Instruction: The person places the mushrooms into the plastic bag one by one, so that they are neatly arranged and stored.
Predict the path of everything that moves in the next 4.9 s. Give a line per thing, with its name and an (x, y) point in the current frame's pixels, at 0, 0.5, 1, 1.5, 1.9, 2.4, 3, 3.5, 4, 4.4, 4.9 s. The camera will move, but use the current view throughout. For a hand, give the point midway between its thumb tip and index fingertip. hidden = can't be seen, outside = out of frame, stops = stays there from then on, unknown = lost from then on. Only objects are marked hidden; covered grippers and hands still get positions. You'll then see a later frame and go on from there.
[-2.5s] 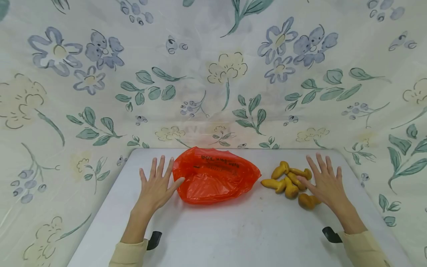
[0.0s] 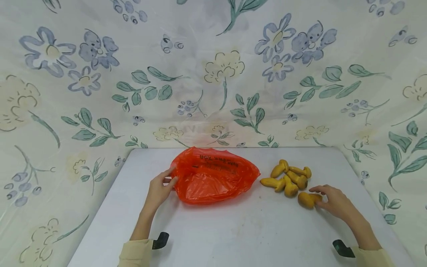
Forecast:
yellow mushroom with thick brownish cap: (309, 200) (309, 200) (309, 199) (308, 200) (306, 198) (298, 188) (284, 174) (277, 163) (265, 160) (257, 162) (245, 166)
right hand: (300, 197) (301, 198) (301, 198) (299, 199) (296, 196) (290, 188) (277, 173) (270, 165) (258, 162) (249, 164) (237, 166)

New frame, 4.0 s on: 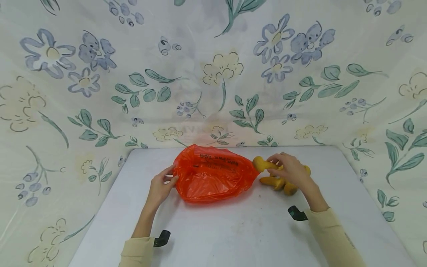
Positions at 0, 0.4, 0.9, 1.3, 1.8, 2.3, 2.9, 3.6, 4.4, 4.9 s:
yellow mushroom with thick brownish cap: (264, 165) (255, 166) (242, 169) (235, 169) (225, 169) (219, 171) (216, 178) (217, 180) stops
right hand: (256, 166) (247, 167) (236, 169) (228, 170) (219, 169) (212, 170) (208, 177) (210, 180) (211, 178) (213, 174)

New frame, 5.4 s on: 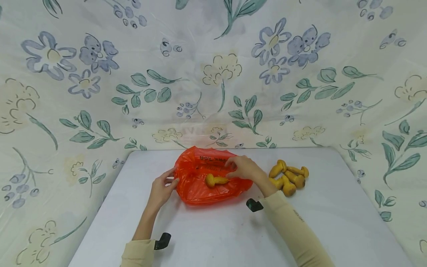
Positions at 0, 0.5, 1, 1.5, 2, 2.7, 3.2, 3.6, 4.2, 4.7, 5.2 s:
right hand: (215, 171) (223, 167) (239, 164) (252, 165) (265, 162) (279, 163) (286, 165) (289, 167) stops

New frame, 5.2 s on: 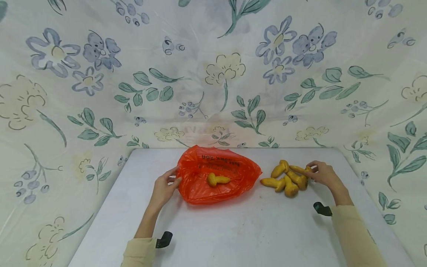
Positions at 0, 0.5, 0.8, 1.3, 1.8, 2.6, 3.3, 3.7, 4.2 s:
slender yellow mushroom: (302, 171) (302, 171) (301, 169) (301, 168) (299, 164) (285, 157) (270, 156) (265, 155) (257, 156)
right hand: (293, 170) (293, 170) (291, 169) (293, 167) (290, 162) (276, 156) (262, 155) (256, 154) (249, 155)

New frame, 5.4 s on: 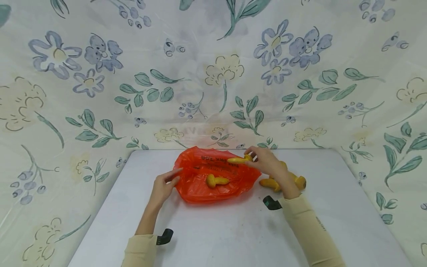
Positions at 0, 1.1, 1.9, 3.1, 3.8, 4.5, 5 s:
slender yellow mushroom: (241, 160) (225, 171) (222, 171) (223, 174) (223, 172) (221, 168) (221, 168)
right hand: (233, 159) (217, 168) (214, 168) (214, 170) (214, 168) (218, 166) (226, 166)

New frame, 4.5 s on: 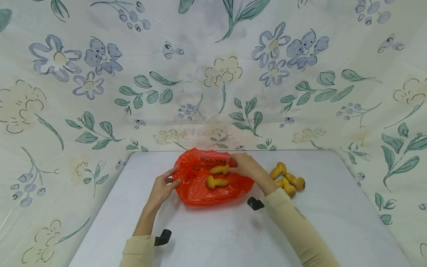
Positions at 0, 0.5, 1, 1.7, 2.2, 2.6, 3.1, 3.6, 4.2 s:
right hand: (217, 167) (225, 167) (237, 168) (254, 171) (267, 170) (274, 172) (278, 179) (280, 181) (280, 182)

